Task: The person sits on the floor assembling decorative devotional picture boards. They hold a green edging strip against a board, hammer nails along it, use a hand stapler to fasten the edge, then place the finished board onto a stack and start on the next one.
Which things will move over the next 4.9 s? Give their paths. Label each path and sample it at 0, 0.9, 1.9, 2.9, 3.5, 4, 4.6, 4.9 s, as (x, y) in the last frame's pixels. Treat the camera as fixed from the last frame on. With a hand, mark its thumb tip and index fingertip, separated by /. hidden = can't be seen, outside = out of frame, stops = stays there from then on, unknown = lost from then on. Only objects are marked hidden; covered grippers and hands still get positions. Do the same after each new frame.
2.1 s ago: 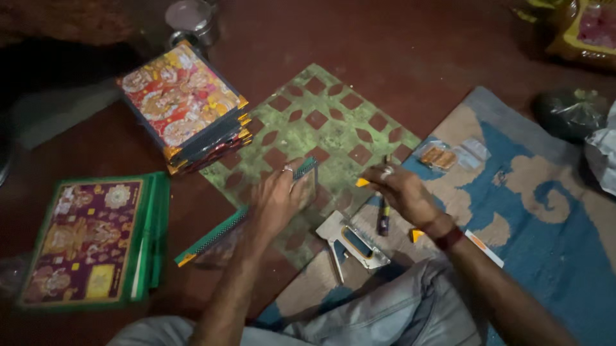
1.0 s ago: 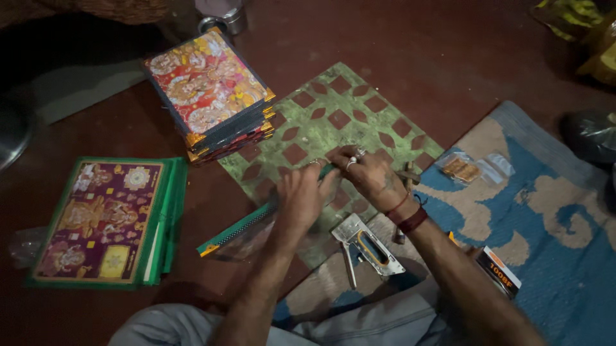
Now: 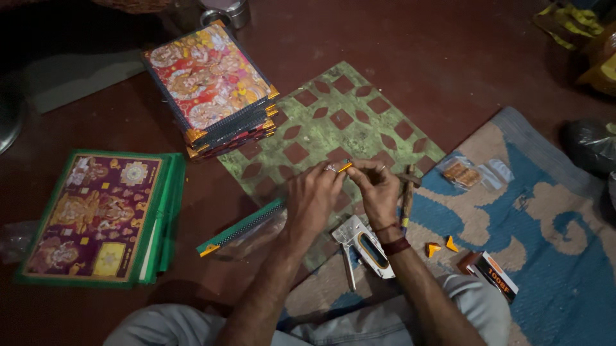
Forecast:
deity picture board with dotted edging: (273, 219) (258, 223) (221, 252) (202, 257) (208, 255) (221, 259) (247, 256) (245, 254)
silver staple gun: (363, 249) (363, 249) (351, 243) (377, 202) (364, 184) (357, 242) (354, 258) (354, 258)
small wooden-handled hammer: (408, 196) (408, 196) (408, 196) (408, 196) (408, 196) (408, 196) (399, 205) (404, 202)
orange corner cap: (345, 166) (327, 165) (291, 189) hidden hidden (293, 195) (324, 193) (321, 192)
left hand: (343, 173)/(338, 167) (322, 174)/(319, 166) (290, 198)/(279, 174) (268, 209)/(252, 169) (272, 205)/(252, 160) (289, 209)/(287, 189) (322, 201)/(310, 183) (320, 199)/(300, 164)
right hand: (352, 171)/(355, 165) (331, 169)/(336, 163) (305, 272)/(320, 273) (269, 220)/(312, 239) (292, 219)/(327, 192) (332, 258)/(349, 260) (362, 231)/(390, 217) (387, 205)/(397, 212)

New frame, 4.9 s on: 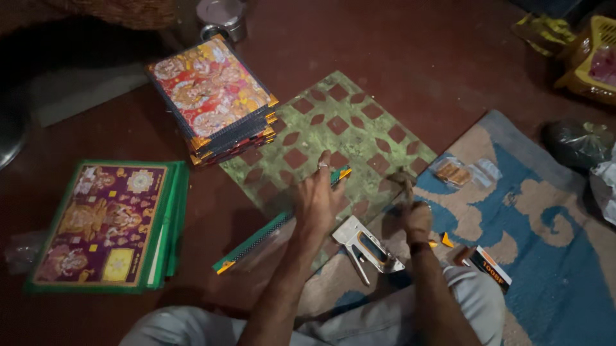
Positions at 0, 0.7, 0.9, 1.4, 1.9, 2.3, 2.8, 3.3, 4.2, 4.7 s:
deity picture board with dotted edging: (281, 229) (273, 217) (272, 220) (276, 228) (293, 236) (346, 211) (308, 188) (266, 191) (257, 200) (263, 203)
silver staple gun: (366, 247) (366, 247) (366, 247) (366, 247) (366, 247) (364, 247) (353, 247) (369, 242) (419, 314) (468, 318)
small wooden-handled hammer: (407, 194) (365, 177) (368, 169) (363, 174) (412, 197) (398, 207) stops
orange corner cap: (345, 173) (334, 165) (333, 166) (335, 174) (355, 180) (329, 168) (270, 202) (240, 223) (231, 235) (238, 238)
left hand: (343, 180)/(326, 149) (332, 172)/(310, 142) (332, 176)/(308, 143) (335, 178)/(314, 148) (362, 184)/(347, 182) (338, 171)/(331, 159) (275, 206)/(268, 188) (246, 226)/(236, 206) (237, 238)/(230, 215) (245, 240)/(235, 220)
right hand: (398, 189)/(406, 196) (361, 193)/(362, 173) (366, 191)/(367, 178) (370, 197)/(369, 187) (423, 201)/(425, 200) (367, 268)/(375, 250) (343, 271)/(357, 261) (366, 264)/(357, 256) (420, 339)/(416, 317) (454, 342)/(458, 321)

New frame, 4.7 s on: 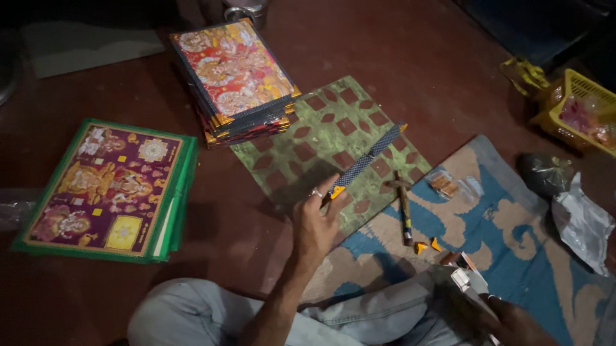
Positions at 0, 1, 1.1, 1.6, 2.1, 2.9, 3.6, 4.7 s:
deity picture board with dotted edging: (366, 163) (354, 175) (353, 175) (349, 173) (341, 166) (363, 147) (371, 139) (342, 149)
silver staple gun: (466, 300) (396, 226) (393, 224) (384, 217) (374, 202) (360, 229) (360, 228) (389, 210)
orange corner cap: (337, 191) (333, 204) (333, 203) hidden hidden (338, 179) (346, 173) (321, 180)
left hand: (344, 193)/(335, 176) (334, 210)/(328, 191) (330, 210)/(325, 191) (326, 208)/(324, 185) (315, 205)/(312, 180) (343, 183)/(336, 166) (352, 175)/(340, 155) (323, 183)/(314, 167)
right hand: (472, 308)/(473, 294) (380, 236)/(409, 264) (374, 234)/(404, 262) (365, 227)/(398, 257) (344, 215)/(370, 222) (357, 246)/(361, 229) (350, 238)/(366, 220) (382, 211)/(395, 229)

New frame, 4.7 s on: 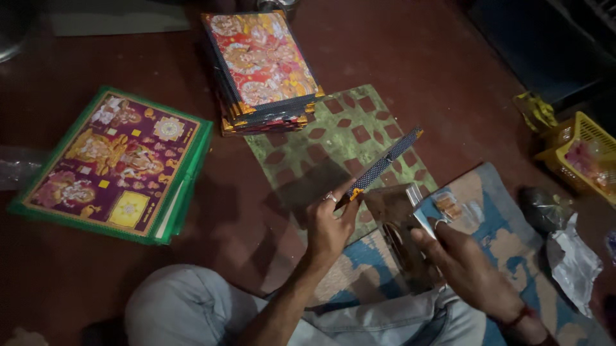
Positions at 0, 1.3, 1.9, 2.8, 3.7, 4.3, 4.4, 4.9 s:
deity picture board with dotted edging: (383, 165) (366, 165) (377, 171) (380, 170) (361, 176) (359, 169) (359, 169) (367, 169)
silver staple gun: (404, 231) (333, 317) (337, 322) (346, 302) (410, 225) (399, 215) (397, 211) (402, 238)
orange corner cap: (356, 193) (344, 193) (352, 199) (354, 196) (340, 202) (341, 200) stops
left hand: (358, 197)/(351, 179) (348, 197)/(339, 179) (354, 203)/(347, 185) (358, 201)/(351, 181) (343, 210)/(336, 189) (338, 207)/(333, 183) (337, 204)/(331, 181) (344, 202)/(337, 180)
right hand: (417, 234)/(425, 253) (337, 297)/(326, 284) (300, 299)/(280, 278) (364, 316)/(353, 300) (395, 236)/(402, 246) (382, 222)/(405, 234) (374, 219)/(403, 231) (395, 236)/(399, 248)

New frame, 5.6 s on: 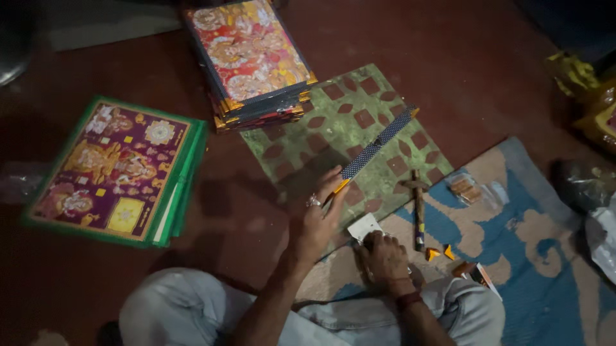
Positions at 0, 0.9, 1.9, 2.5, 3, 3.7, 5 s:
deity picture board with dotted edging: (375, 148) (374, 153) (386, 151) (381, 157) (349, 171) (299, 205) (233, 40)
silver staple gun: (369, 235) (370, 251) stops
small wooden-handled hammer: (418, 210) (391, 185) (378, 182) (409, 181) (443, 202) (414, 215) (414, 215)
orange corner cap: (341, 186) (343, 186) (352, 190) (362, 195) (354, 182) hidden hidden
left hand: (345, 190)/(338, 176) (345, 192)/(337, 171) (354, 197)/(344, 179) (367, 200)/(357, 182) (366, 185)/(356, 172) (257, 146)/(259, 140) (104, 111)/(111, 107)
right hand: (358, 242)/(371, 235) (413, 225)/(413, 193) (396, 222)/(392, 186) (436, 224)/(437, 195) (475, 220)/(480, 195) (421, 245)/(405, 237) (243, 113)/(247, 121)

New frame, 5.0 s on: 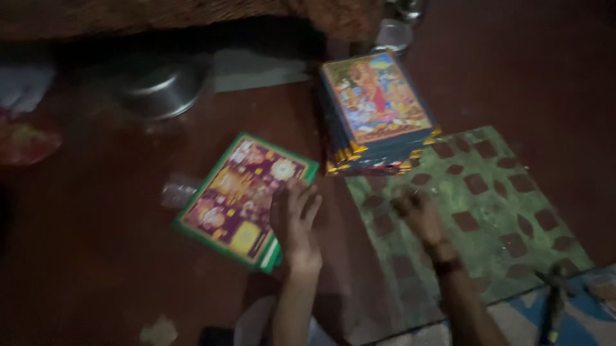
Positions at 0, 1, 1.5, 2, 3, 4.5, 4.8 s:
green-edged purple picture board: (245, 200) (272, 216) (423, 273) (432, 285) (421, 285) (424, 279) (425, 281)
left hand: (290, 191)/(290, 182) (210, 298)/(217, 289) outside (462, 341)/(476, 319) (501, 331)/(496, 318) (504, 333)/(502, 323) (495, 326)/(492, 315)
right hand: (393, 192)/(393, 198) (310, 266)/(315, 262) outside/(558, 328) (609, 341)/(609, 313) outside outside outside

